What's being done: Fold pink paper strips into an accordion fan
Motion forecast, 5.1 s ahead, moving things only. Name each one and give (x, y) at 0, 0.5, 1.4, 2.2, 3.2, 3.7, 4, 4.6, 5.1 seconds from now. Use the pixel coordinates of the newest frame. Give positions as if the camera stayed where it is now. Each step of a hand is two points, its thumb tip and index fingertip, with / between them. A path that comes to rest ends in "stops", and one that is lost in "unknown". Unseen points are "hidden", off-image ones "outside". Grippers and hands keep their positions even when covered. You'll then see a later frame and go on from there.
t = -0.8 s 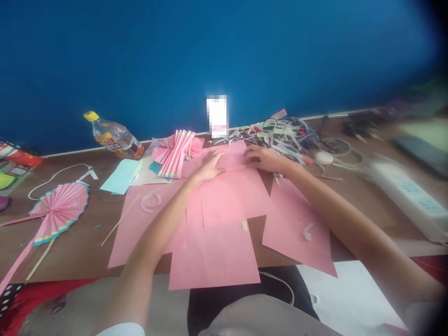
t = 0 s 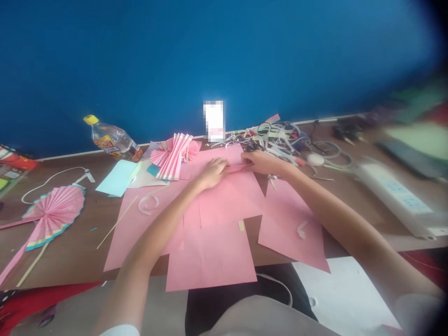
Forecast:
accordion-folded pink paper strip: (234, 169) (222, 163) (227, 152) (228, 158) (233, 156) stops
thin white ribbon strip: hidden hidden (272, 148) (243, 152) (244, 158) (249, 166) (250, 167) (248, 169) (250, 172)
left hand: (228, 170)/(231, 168) (227, 158)/(228, 164) (233, 144)/(233, 152) (238, 152)/(235, 158) (246, 161)/(243, 156) (244, 158)/(242, 157) (246, 161)/(242, 160) (244, 159)/(242, 158) (247, 165)/(242, 164)
right hand: (243, 170)/(248, 166) (275, 121)/(275, 122) (282, 158)/(277, 157) (251, 144)/(246, 146) (251, 154)/(241, 152) (252, 157)/(242, 159) (253, 159)/(242, 159) (249, 159)/(241, 160) (252, 165)/(243, 169)

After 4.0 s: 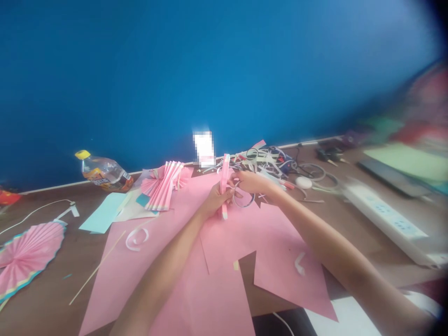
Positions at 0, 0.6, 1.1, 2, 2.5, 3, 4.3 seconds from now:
accordion-folded pink paper strip: (225, 185) (222, 185) (224, 186) (222, 182) (211, 182) (213, 180) (222, 180)
thin white ribbon strip: (242, 195) (240, 197) (241, 201) (239, 199) (223, 189) (224, 185) (229, 186)
left hand: (236, 190)/(233, 188) (234, 188)/(233, 186) (237, 195)/(233, 192) (235, 189)/(232, 191) (218, 178)/(220, 181) (221, 178)/(223, 178) (222, 179)/(223, 176)
right hand: (244, 186)/(234, 186) (240, 186)/(233, 186) (243, 193)/(235, 197) (242, 190)/(233, 191) (223, 185)/(229, 192) (230, 182)/(236, 188) (237, 194)/(250, 197)

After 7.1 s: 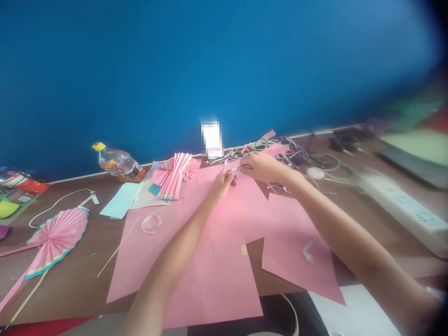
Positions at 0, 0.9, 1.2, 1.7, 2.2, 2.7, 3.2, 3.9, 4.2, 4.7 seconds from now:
accordion-folded pink paper strip: (244, 163) (239, 170) (238, 170) (238, 170) (236, 169) (238, 167) (242, 166) (237, 168) stops

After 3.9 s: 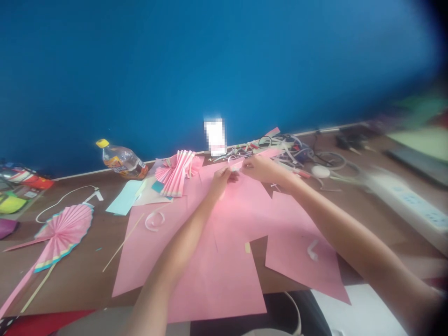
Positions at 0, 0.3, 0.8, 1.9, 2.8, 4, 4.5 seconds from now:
thin white ribbon strip: (232, 162) (233, 162) (234, 163) (234, 164) (242, 174) (235, 166) (235, 166)
left hand: (233, 167)/(236, 171) (234, 168)/(238, 173) (236, 168)/(240, 174) (238, 170)/(240, 174) stops

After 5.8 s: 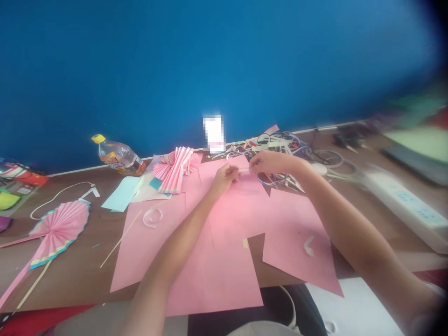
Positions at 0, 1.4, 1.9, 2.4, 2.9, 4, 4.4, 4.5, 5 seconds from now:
accordion-folded pink paper strip: (244, 171) (243, 171) (243, 171) (246, 167) (249, 166) (253, 171) (251, 168) (248, 166) (247, 165)
left hand: (240, 171)/(238, 169) (240, 173)/(241, 167) (239, 172)/(238, 169) (234, 170)/(234, 167) (235, 170)/(234, 168) (247, 181)/(238, 177) (248, 177)/(245, 174) (247, 177)/(243, 170) (248, 166)/(247, 170)
right hand: (253, 173)/(259, 176) (251, 172)/(255, 176) (247, 173)/(260, 177) (260, 166)/(269, 170) (268, 162)/(270, 164) (266, 162)/(273, 165) (261, 164)/(264, 168) (259, 162)/(263, 167) (256, 163)/(256, 167)

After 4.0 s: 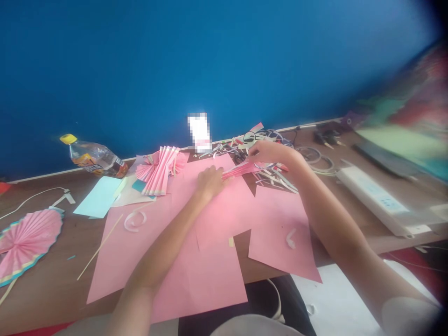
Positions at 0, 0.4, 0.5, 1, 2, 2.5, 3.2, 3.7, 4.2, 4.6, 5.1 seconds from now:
accordion-folded pink paper strip: (239, 170) (237, 167) (233, 165) (232, 164) (219, 166) (230, 164) (237, 166) stops
left hand: (233, 180)/(224, 176) (234, 176)/(231, 173) (233, 175)/(229, 169) (233, 165)/(233, 169) (221, 162)/(223, 171) (228, 163)/(233, 173) (242, 174)/(241, 176) (241, 174)/(246, 174) (244, 176)/(245, 171) (242, 174)/(242, 166) (242, 175)/(244, 165)
right hand: (251, 161)/(258, 163) (245, 162)/(249, 166) (243, 161)/(247, 166) (241, 162)/(241, 166) (234, 175)/(242, 181) (242, 160)/(244, 164) (244, 157)/(247, 159) (248, 154)/(248, 157) (250, 152)/(249, 153) stops

